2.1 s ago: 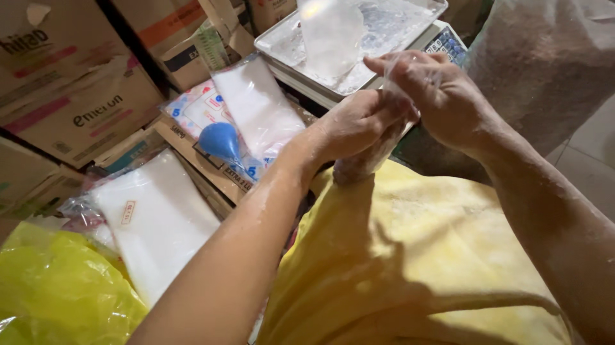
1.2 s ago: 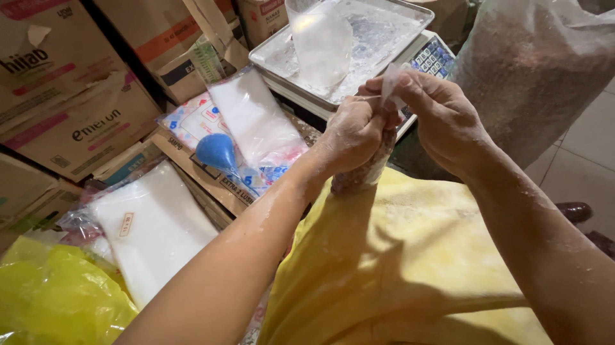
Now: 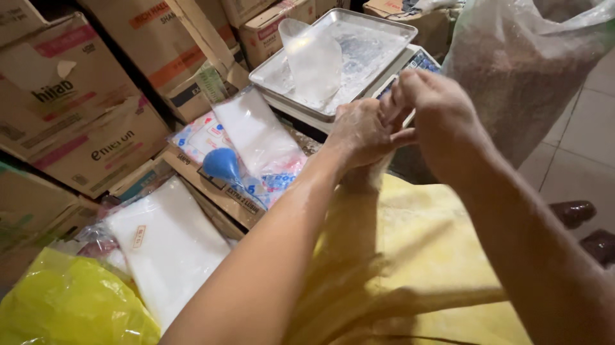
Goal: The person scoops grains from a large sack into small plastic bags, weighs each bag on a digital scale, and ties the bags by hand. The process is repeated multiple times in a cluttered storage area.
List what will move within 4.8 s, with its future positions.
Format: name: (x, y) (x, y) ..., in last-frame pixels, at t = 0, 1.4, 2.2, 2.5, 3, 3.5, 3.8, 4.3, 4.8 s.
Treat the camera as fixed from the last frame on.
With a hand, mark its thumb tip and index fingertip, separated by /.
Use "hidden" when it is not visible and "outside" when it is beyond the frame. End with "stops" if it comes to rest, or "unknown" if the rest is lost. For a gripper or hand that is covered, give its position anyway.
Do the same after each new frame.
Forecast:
small clear plastic bag of reddish-brown grains: (367, 169) (370, 165) (432, 79) (421, 95) (400, 124) (392, 186) (384, 197) (383, 202) (375, 202)
left hand: (415, 136)/(393, 125) (405, 135)/(403, 130) (400, 9)/(401, 16) (403, 45)/(406, 46) (410, 60)/(417, 58) (396, 129)/(398, 121) (388, 143)/(386, 134) (380, 153)/(383, 139) (362, 140)/(339, 126)
right hand: (404, 77)/(393, 101) (445, 141)/(428, 140) (378, 85)/(368, 87) (397, 91)/(398, 84) (424, 75)/(422, 80) (411, 116)/(407, 126) (398, 127)/(395, 134) (381, 150)/(384, 140) (374, 155)/(377, 147)

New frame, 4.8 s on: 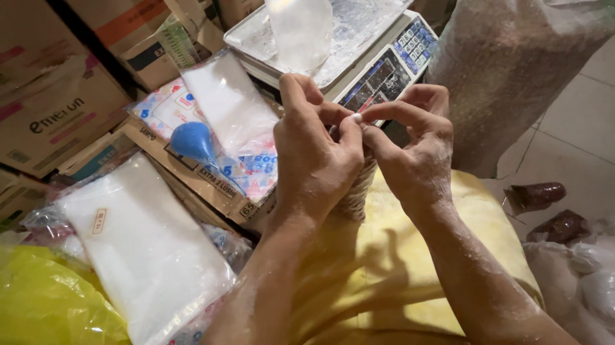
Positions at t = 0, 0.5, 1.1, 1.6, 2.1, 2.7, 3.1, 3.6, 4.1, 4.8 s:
small clear plastic bag of reddish-brown grains: (361, 182) (360, 185) (365, 186) (363, 184) (360, 184) (364, 185) (369, 180) (369, 181) (372, 187) (351, 176)
left hand: (348, 113)/(321, 95) (349, 126)/(315, 98) (356, 141)/(354, 125) (351, 136)/(347, 117) (350, 131)/(315, 111) (349, 133)/(311, 100) (360, 136)/(356, 130) (371, 142)/(373, 126) (363, 137)/(359, 131) (367, 107)/(353, 131)
right hand: (361, 130)/(364, 121) (371, 132)/(365, 130) (380, 134)/(363, 129) (374, 135)/(368, 130) (367, 144)/(370, 136) (368, 141)/(367, 142) (379, 132)/(368, 131) (385, 143)/(374, 134) (373, 157)/(375, 133) (359, 145)/(359, 130)

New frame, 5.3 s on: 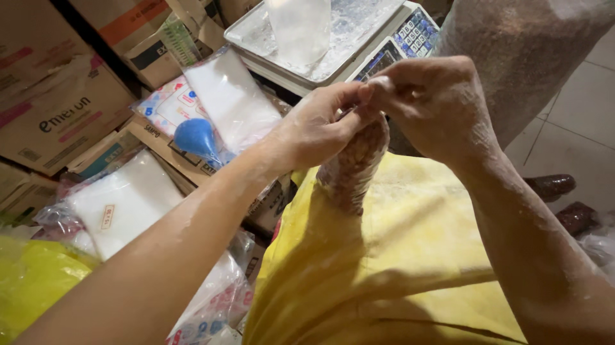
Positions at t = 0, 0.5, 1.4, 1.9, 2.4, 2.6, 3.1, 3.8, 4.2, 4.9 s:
small clear plastic bag of reddish-brown grains: (354, 163) (352, 153) (354, 149) (358, 153) (362, 162) (356, 165) (338, 175) (337, 184) (345, 191) (402, 165)
left hand: (371, 116)/(382, 105) (358, 91)/(380, 75) (370, 92)/(379, 82) (363, 81)/(373, 39) (392, 107)/(403, 124) (384, 103)/(388, 128) (388, 125)/(390, 139) (380, 132)/(385, 144) (411, 146)/(405, 161) (444, 82)/(447, 73)
right hand: (373, 84)/(373, 81) (378, 106)/(371, 74) (392, 83)/(382, 52) (373, 96)/(366, 104) (396, 54)/(374, 79) (419, 35)/(414, 19) (385, 106)/(395, 107) (385, 134)/(378, 111) (410, 151)/(417, 158) (473, 92)/(446, 97)

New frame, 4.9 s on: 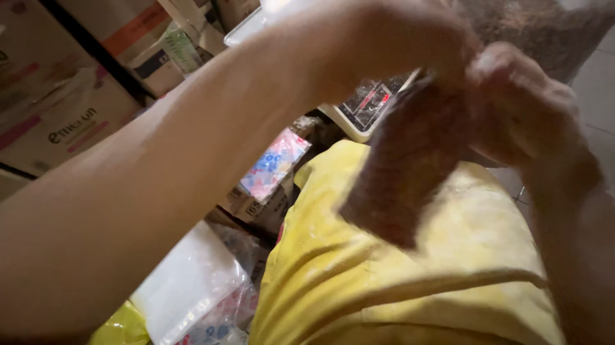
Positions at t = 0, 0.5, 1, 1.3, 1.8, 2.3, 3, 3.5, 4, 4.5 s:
small clear plastic bag of reddish-brown grains: (408, 163) (400, 62) (381, 101) (368, 129) (371, 147) (368, 149) (345, 160) (350, 160) (352, 159) (363, 156)
left hand: (450, 77)/(452, 67) (354, 41)/(358, 48) (365, 61)/(367, 58) (379, 80)/(384, 70) (370, 105)/(372, 92) (349, 119)/(359, 94) (332, 111)/(310, 97) (336, 113)/(299, 87) (339, 116)/(307, 92) (353, 125)/(350, 111)
right hand: (480, 86)/(452, 92) (353, 78)/(348, 85) (376, 79)/(378, 78) (396, 83)/(397, 97) (385, 91)/(381, 102) (362, 117)/(363, 104) (351, 117)/(356, 114) (359, 120)/(354, 119) (369, 124)/(354, 122) (378, 124)/(357, 119)

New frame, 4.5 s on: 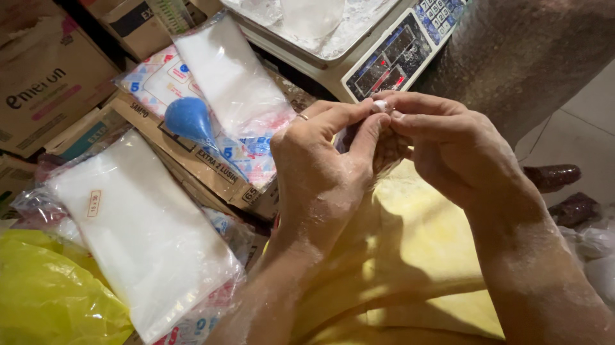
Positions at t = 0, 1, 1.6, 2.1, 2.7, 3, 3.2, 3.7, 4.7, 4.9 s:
small clear plastic bag of reddish-brown grains: (382, 151) (377, 158) (377, 154) (382, 161) (364, 151) (362, 152) (373, 146) (357, 144) stops
left hand: (378, 115)/(374, 98) (365, 110)/(362, 117) (358, 80)/(355, 78) (377, 88)/(376, 82) (371, 90)/(378, 95) (376, 82)/(383, 104) (371, 91)/(381, 106) (363, 82)/(371, 102) (372, 84)/(380, 106) (365, 80)/(370, 93)
right hand: (401, 113)/(376, 105) (384, 139)/(381, 122) (376, 111)/(377, 96) (386, 104)/(388, 96) (387, 89)/(380, 101) (397, 80)/(394, 92) (409, 70)/(405, 91) (407, 64)/(399, 84) (405, 60)/(399, 85) (388, 53)/(391, 75)

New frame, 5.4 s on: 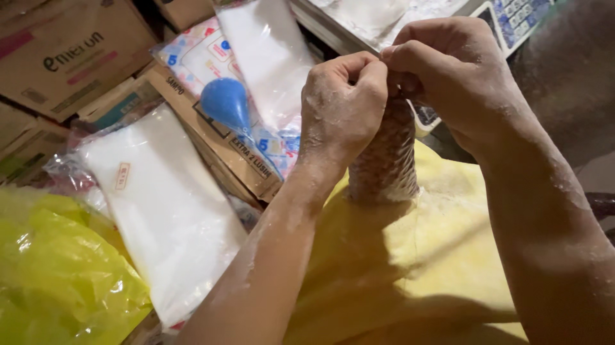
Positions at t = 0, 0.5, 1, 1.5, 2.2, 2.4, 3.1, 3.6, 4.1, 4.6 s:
small clear plastic bag of reddish-brown grains: (386, 149) (385, 152) (387, 150) (391, 157) (408, 161) (414, 167) (410, 177) (426, 184) (428, 179) (451, 161)
left hand: (376, 60)/(390, 77) (383, 71)/(395, 72) (391, 79)/(392, 65) (408, 100)/(370, 57) (417, 101)/(410, 64) (431, 90)/(432, 82) (440, 84)/(448, 105) (450, 107)/(452, 125) (450, 108)/(457, 114) (453, 55)/(461, 73)
right hand: (391, 53)/(389, 73) (398, 34)/(395, 43) (422, 27)/(419, 39) (430, 89)/(403, 56) (435, 91)/(429, 98) (453, 78)/(465, 103) (469, 81)/(494, 111) (513, 68)/(552, 88) (513, 47)/(541, 72) (493, 153)/(457, 98)

